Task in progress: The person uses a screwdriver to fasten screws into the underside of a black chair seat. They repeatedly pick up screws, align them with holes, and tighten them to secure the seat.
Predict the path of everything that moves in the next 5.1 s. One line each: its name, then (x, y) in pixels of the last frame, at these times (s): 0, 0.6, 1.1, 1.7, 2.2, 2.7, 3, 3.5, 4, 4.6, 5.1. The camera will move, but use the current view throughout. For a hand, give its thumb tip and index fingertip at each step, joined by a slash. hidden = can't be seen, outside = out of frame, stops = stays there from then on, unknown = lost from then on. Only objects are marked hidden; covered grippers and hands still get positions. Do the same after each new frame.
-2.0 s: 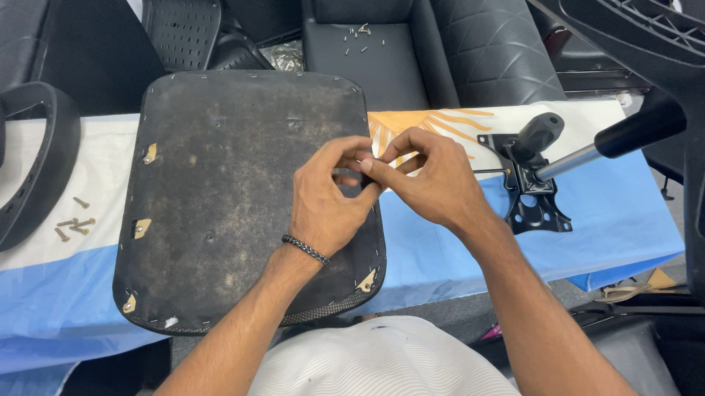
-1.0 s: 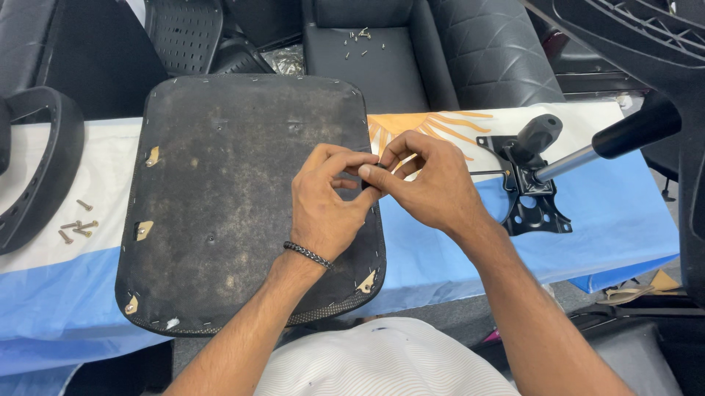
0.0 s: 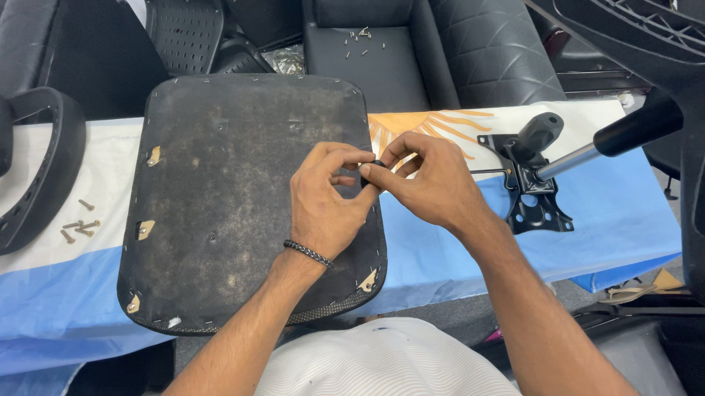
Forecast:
black-handled screwdriver: (372, 171) (370, 173) (370, 175) (380, 179) (373, 196) (373, 199) (370, 204) (377, 205) (376, 211) (384, 209) (378, 213)
left hand: (379, 179)/(373, 157) (379, 183)/(372, 155) (380, 184)/(369, 156) (381, 200)/(365, 177) (351, 224)/(359, 216) (364, 231)/(359, 222) (363, 221)/(359, 221) (355, 223)/(362, 219) (355, 224)/(360, 222) stops
right hand: (368, 176)/(385, 166) (367, 178)/(383, 170) (373, 179)/(375, 166) (377, 180)/(372, 168) (375, 185)/(399, 176) (374, 185)/(409, 186) (376, 212)/(388, 195) (382, 212)/(405, 196) (388, 225)/(400, 209) (386, 213)/(413, 210) (398, 217)/(402, 217)

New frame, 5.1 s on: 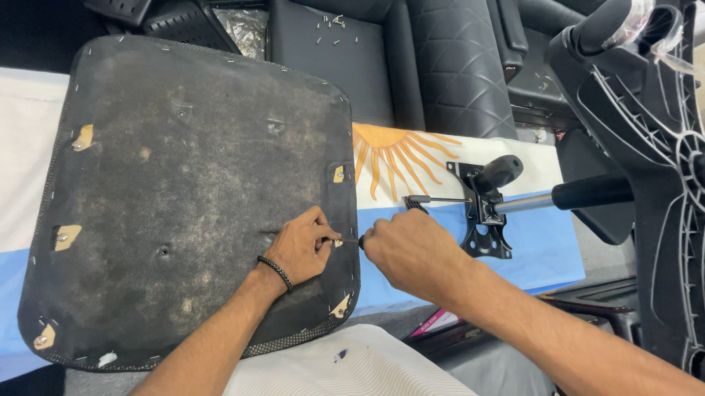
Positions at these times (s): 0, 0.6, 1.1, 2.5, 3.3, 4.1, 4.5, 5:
black-handled screwdriver: (363, 241) (371, 235) (365, 243) (376, 244) (327, 261) (151, 227) (76, 226) (86, 217)
left hand: (329, 245)/(337, 239) (331, 247)/(336, 242) (334, 252)/(335, 243) (332, 251)/(331, 246) (274, 273)/(274, 264) (15, 219)/(10, 203) (15, 210)/(11, 197) (23, 190)/(15, 184)
right hand: (385, 250)/(390, 250) (373, 237)/(399, 236) (394, 252)/(387, 248) (385, 251)/(397, 245) (330, 278)/(325, 276) (160, 254)/(166, 237) (88, 253)/(104, 237) (92, 242)/(100, 236)

